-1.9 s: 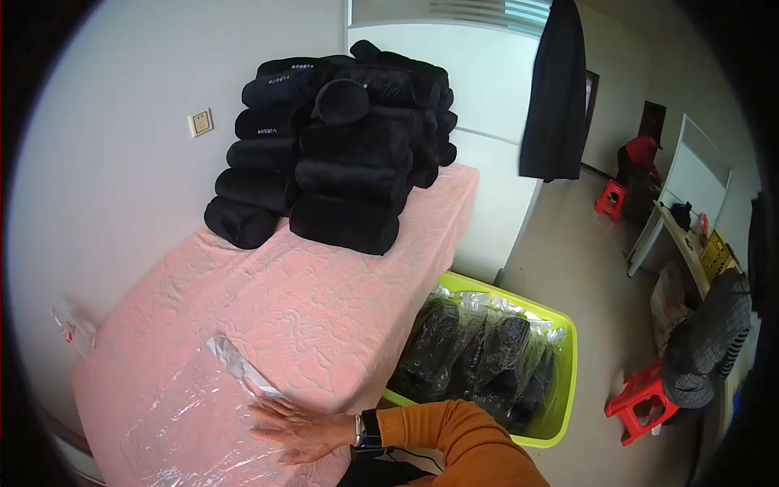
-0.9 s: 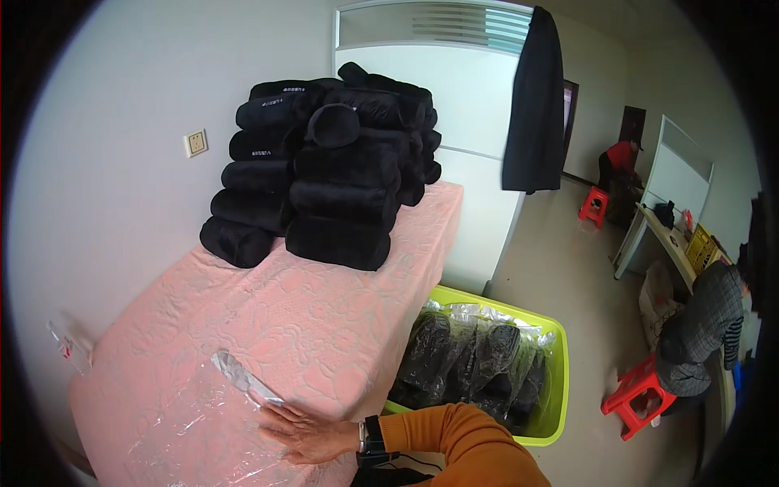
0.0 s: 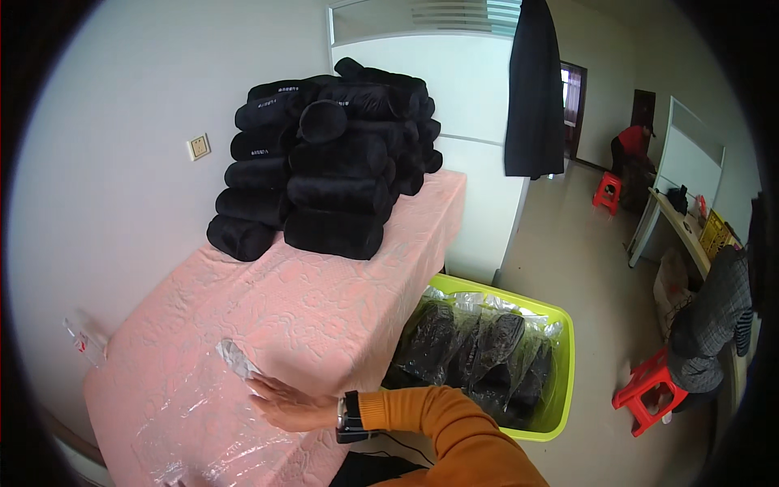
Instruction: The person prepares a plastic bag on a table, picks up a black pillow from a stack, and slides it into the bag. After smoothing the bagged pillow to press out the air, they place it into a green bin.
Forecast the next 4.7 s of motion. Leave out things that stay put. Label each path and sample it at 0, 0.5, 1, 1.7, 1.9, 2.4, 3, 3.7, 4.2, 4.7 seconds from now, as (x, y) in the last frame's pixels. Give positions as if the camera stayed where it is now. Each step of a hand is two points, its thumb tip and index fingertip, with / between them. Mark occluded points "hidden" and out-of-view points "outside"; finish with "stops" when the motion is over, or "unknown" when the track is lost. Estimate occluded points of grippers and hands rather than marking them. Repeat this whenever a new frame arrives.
clear plastic bag with white handle strip: (219, 424) (378, 282) (412, 269) (376, 311) (388, 319) (403, 315) (421, 323) (273, 319) (330, 293) (339, 271)
left hand: outside/(181, 482) (455, 328)/(446, 293) (306, 278)/(287, 250) (466, 316)/(459, 289) (454, 341)/(452, 309) (350, 258)/(332, 230) (418, 338)/(415, 298) (291, 406)/(270, 358) (286, 389)/(257, 337) (338, 392)/(342, 355)
right hand: (269, 422)/(254, 397) (435, 341)/(445, 298) (474, 339)/(495, 294) (461, 306)/(463, 285) (472, 335)/(484, 306) (489, 306)/(505, 276) (476, 389)/(500, 331) (361, 398)/(343, 344) unknown

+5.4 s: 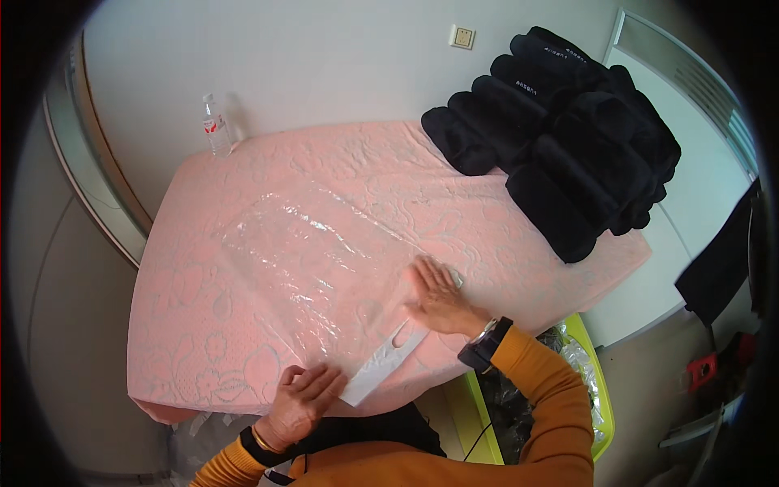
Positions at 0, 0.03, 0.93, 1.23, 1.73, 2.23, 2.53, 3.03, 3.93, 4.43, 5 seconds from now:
clear plastic bag with white handle strip: (331, 278) (332, 275) (376, 262) (382, 265) (383, 264) (383, 268) (384, 267) (380, 264) (391, 272) (370, 179) (365, 187)
left hand: (332, 398)/(344, 379) (326, 396)/(340, 377) (282, 345)/(298, 328) (358, 344)/(362, 296) unknown
right hand: (405, 311)/(409, 271) (410, 307)/(416, 266) (441, 329)/(446, 285) (424, 336)/(433, 286) (445, 337)/(461, 286) (445, 268)/(458, 221) (420, 277)/(431, 239) (454, 257)/(468, 224) (434, 225)/(449, 198) (430, 278)/(423, 236) (463, 238)/(459, 228)

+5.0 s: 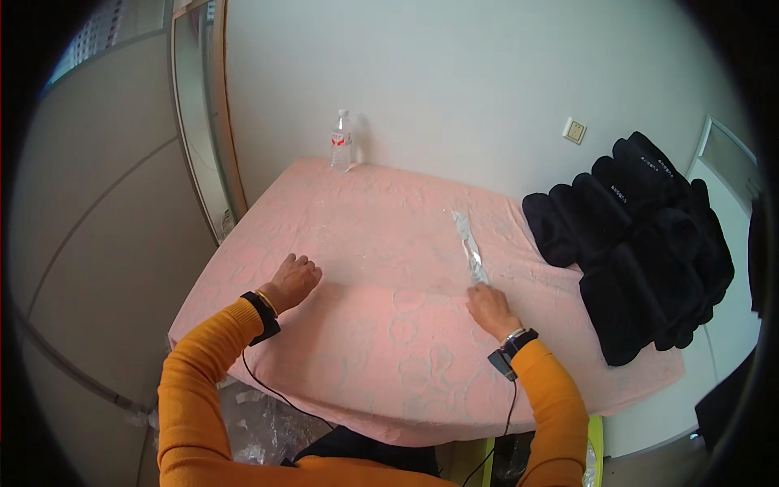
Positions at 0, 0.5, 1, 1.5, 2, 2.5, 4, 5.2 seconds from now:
clear plastic bag with white handle strip: (392, 247) (383, 294) (376, 318) (385, 327) (394, 326) (388, 328) (396, 330) (404, 327)
left hand: (307, 284)/(309, 279) (272, 333)/(283, 324) (445, 418)/(450, 374) (314, 354)/(300, 315) (280, 334)/(265, 301) (413, 398)/(422, 354) (447, 325)/(443, 289) (320, 268)/(309, 261)
right hand: (472, 306)/(470, 297) (478, 356)/(475, 351) (452, 387)/(459, 355) (447, 398)/(464, 355) (460, 402)/(482, 364) (442, 394)/(459, 357) (457, 320)/(470, 291) (449, 383)/(445, 368)

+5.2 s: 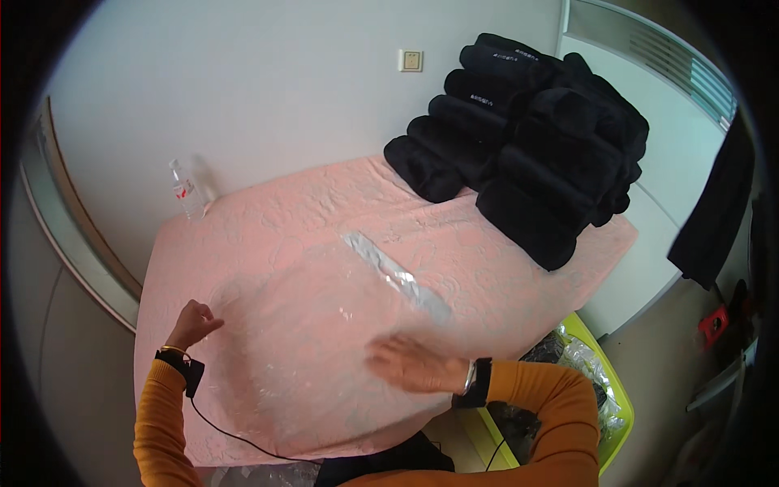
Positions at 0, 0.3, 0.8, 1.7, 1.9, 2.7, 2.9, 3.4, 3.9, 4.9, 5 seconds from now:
clear plastic bag with white handle strip: (319, 338) (325, 322) (323, 333) (320, 337) (332, 327) (318, 324) (322, 325) (312, 328) (308, 335) stops
left hand: (221, 320)/(210, 319) (225, 318)/(225, 328) (237, 315)/(236, 331) (238, 320)/(232, 325) (239, 322)/(233, 326) (244, 391)/(240, 397) (244, 393)/(241, 398) (241, 397)/(238, 401) (238, 400)/(233, 404) (239, 408)/(226, 395) (243, 404)/(225, 384)
right hand: (390, 371)/(376, 360) (378, 370)/(353, 348) (335, 441)/(306, 429) (315, 455)/(287, 442) (317, 454)/(289, 441) (420, 386)/(406, 369) (412, 388)/(404, 367) (423, 386)/(409, 379) (386, 397)/(377, 368) (405, 388)/(399, 378) (402, 373)/(395, 357)

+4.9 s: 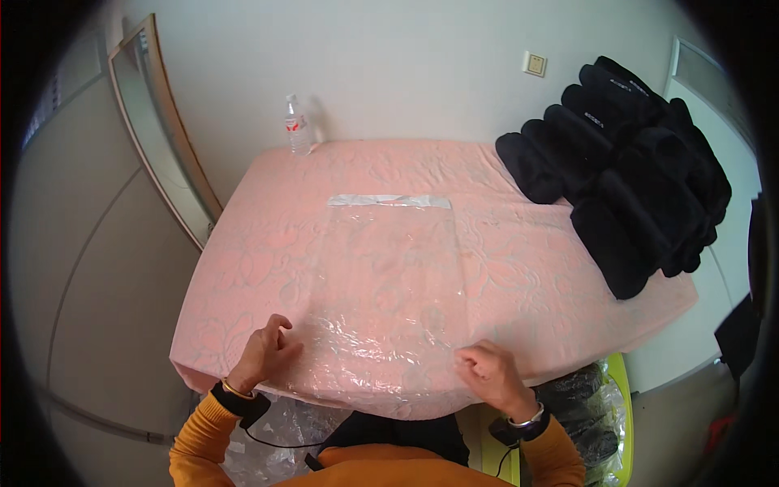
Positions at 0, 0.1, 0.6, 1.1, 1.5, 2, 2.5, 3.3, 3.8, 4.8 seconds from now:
left hand: (291, 340)/(282, 324) (297, 337)/(287, 313) (330, 362)/(316, 312) (315, 338)/(307, 294) (367, 306)/(360, 265) (322, 256)/(317, 238) (409, 232)/(398, 206) (357, 224)/(345, 199) (343, 274)/(332, 240) (333, 398)/(328, 344)
right hand: (463, 363)/(460, 351) (465, 347)/(465, 330) unknown

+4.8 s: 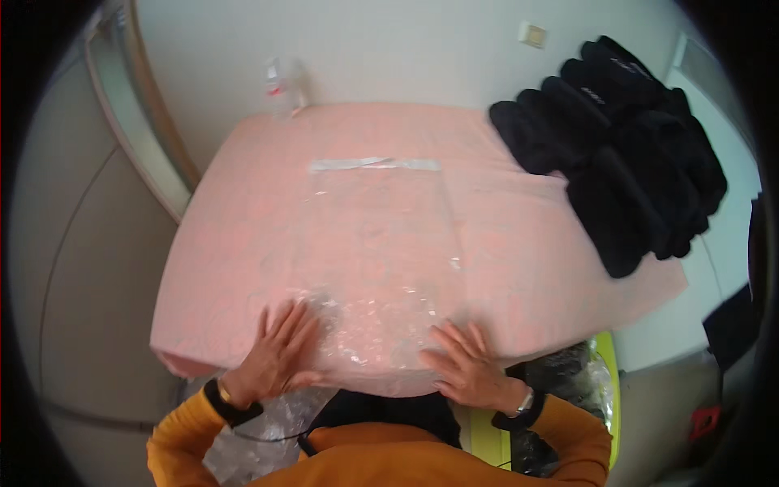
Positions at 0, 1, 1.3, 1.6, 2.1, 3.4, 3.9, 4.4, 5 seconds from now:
clear plastic bag with white handle strip: (375, 253) (371, 250) (371, 249) (354, 257) (355, 248) stops
black pillow with white lettering: (661, 131) (661, 131) (661, 131) (661, 131) (661, 131) (663, 139) (656, 127) (525, 220) (512, 226)
left hand: (317, 378)/(308, 321) (274, 357)/(283, 340) (258, 345)/(265, 329) (249, 344)/(252, 334) (232, 328)/(232, 317) (226, 325)/(224, 323) (229, 323)/(225, 319) (234, 325)/(234, 324) (244, 333)/(243, 331)
right hand: (439, 382)/(429, 350) (449, 357)/(440, 350) (439, 368)/(431, 361) (430, 365)/(426, 358) (463, 340)/(466, 319) (658, 161)/(679, 163) (671, 171)/(675, 179) (542, 274)/(558, 255) (528, 252)/(545, 228)

